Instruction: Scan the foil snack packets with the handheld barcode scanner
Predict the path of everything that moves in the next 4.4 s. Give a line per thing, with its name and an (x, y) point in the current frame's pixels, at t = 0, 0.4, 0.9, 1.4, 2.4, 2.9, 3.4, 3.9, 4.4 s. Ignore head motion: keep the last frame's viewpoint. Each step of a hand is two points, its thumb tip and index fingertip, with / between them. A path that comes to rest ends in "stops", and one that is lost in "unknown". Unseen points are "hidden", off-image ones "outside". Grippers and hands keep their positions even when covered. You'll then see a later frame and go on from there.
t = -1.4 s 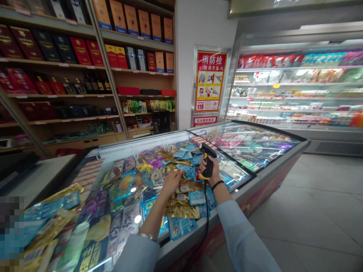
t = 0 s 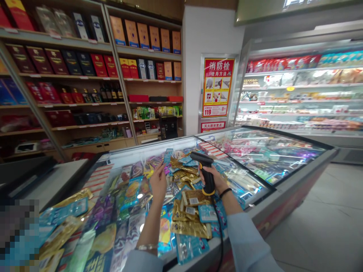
black and yellow handheld barcode scanner: (206, 174) (208, 173) (209, 171) (181, 174) (51, 237) (57, 232) (63, 226) (157, 190) (209, 170)
blue foil snack packet: (168, 156) (168, 156) (172, 156) (130, 155) (56, 224) (54, 224) (50, 225) (43, 231) (43, 231)
left hand: (163, 170)/(167, 164) (166, 168)/(167, 163) (169, 168)/(169, 165) (117, 177)/(121, 168) (10, 257)/(20, 242) (16, 254)/(22, 242) (11, 250)/(7, 241) (94, 202)/(71, 192) (181, 178)/(176, 164)
right hand: (203, 167)/(199, 169) (205, 167)/(202, 170) (207, 165)/(201, 166) (178, 167)/(173, 168) (28, 230)/(22, 239) unknown

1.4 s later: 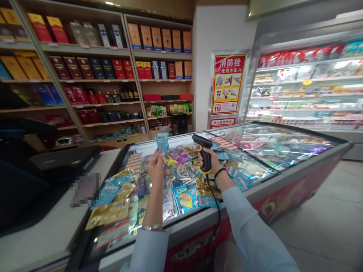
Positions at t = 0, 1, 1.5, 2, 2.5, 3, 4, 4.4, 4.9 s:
black and yellow handheld barcode scanner: (205, 153) (125, 188) (129, 184) (133, 181) (189, 163) (224, 154) (228, 154) (228, 155) (224, 157)
blue foil snack packet: (162, 142) (114, 188) (113, 188) (112, 188) (108, 191) stops
gold foil snack packet: hidden hidden hidden hidden hidden (209, 162) (207, 160) (202, 162) (188, 148)
left hand: (161, 154)/(161, 149) (102, 199)/(102, 193) (104, 198)/(103, 193) (102, 195)/(97, 191) (145, 171)/(130, 164) (201, 160)/(196, 150) (197, 154)/(201, 162) (200, 165)/(193, 160) (189, 148)/(185, 148)
right hand: (203, 148)/(198, 150) (114, 182)/(110, 187) unknown

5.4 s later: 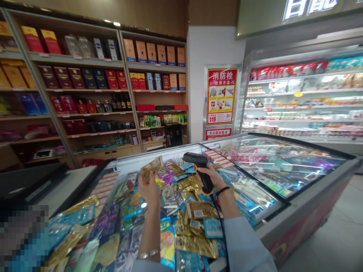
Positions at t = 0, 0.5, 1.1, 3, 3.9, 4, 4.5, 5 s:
black and yellow handheld barcode scanner: (202, 172) (201, 178) (200, 177) (92, 230) (226, 187) stops
gold foil snack packet: (152, 168) (151, 167) (143, 171) outside stops
left hand: (151, 171)/(149, 170) (150, 171)/(147, 169) (138, 173)/(138, 170) (6, 269)/(17, 254) (187, 184)/(188, 182) (187, 181)/(192, 185) (189, 180)/(200, 192) (195, 194)/(198, 184)
right hand: (197, 168)/(196, 169) (195, 175)/(194, 175) (196, 171)/(193, 172) (92, 211)/(84, 217) (226, 180)/(220, 180) stops

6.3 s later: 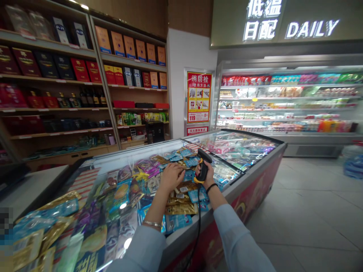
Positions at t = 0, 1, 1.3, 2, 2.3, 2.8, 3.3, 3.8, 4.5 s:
black and yellow handheld barcode scanner: (203, 165) (203, 164) (201, 166) (197, 172) (199, 172) (198, 169) (156, 173) (90, 198) (92, 206)
gold foil snack packet: (183, 167) (176, 172) (165, 162) (157, 156) (157, 156) (155, 155) (75, 165) (20, 210) (45, 218)
left hand: (185, 171)/(186, 173) (176, 172)/(171, 171) (165, 160)/(161, 159) (156, 157)/(153, 156) (156, 157)/(153, 157) (153, 156)/(150, 157) (70, 170)/(67, 170) (9, 208)/outside (27, 217)/(21, 212)
right hand: (204, 161)/(200, 162) (203, 160)/(200, 160) (201, 161)/(197, 162) (197, 165)/(193, 167) (198, 164)/(193, 167) (199, 163)/(193, 166) (158, 165)/(150, 169) (90, 186)/(83, 194) (94, 189)/(81, 203)

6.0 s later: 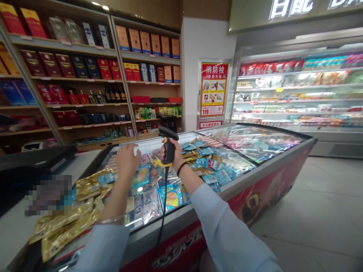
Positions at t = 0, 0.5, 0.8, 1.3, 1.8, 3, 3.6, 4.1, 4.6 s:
black and yellow handheld barcode scanner: (168, 147) (202, 149) (201, 151) (203, 150) (203, 150) (202, 150) (201, 153) (204, 148) (177, 152)
gold foil snack packet: hidden hidden hidden (187, 158) (187, 159) (172, 145) (166, 142) (138, 147) (93, 155)
left hand: (139, 150)/(138, 146) (178, 157)/(179, 154) (179, 155)/(181, 156) (177, 154)/(182, 155) (179, 154)/(182, 154) (166, 148)/(166, 148) (158, 147)/(159, 144) unknown
right hand: (170, 138)/(164, 142) (201, 143)/(200, 147) (201, 144)/(200, 148) (203, 145)/(200, 148) (203, 144)/(201, 148) (204, 143)/(198, 146) (202, 145)/(196, 148) (206, 142)/(200, 145) (178, 142)/(170, 146)

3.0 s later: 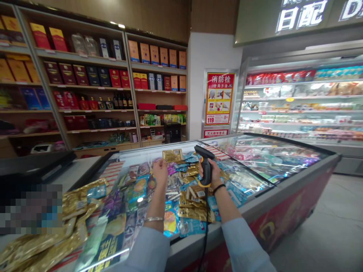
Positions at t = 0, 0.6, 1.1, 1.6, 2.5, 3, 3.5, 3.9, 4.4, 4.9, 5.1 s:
black and yellow handheld barcode scanner: (205, 166) (204, 169) (208, 164) (175, 168) (124, 194) (129, 189) (130, 188) (181, 162) (210, 164) stops
gold foil snack packet: (172, 156) (165, 153) (134, 158) (81, 167) (92, 195) (93, 195) (95, 196) (100, 193) stops
left hand: (165, 160)/(166, 159) (156, 159)/(157, 155) unknown
right hand: (207, 158)/(201, 161) (205, 160)/(198, 163) (210, 157)/(202, 160) (177, 157)/(167, 161) (128, 178)/(115, 188) (137, 178)/(124, 183) (136, 173)/(124, 177) (184, 151)/(175, 154) (213, 159)/(206, 162) stops

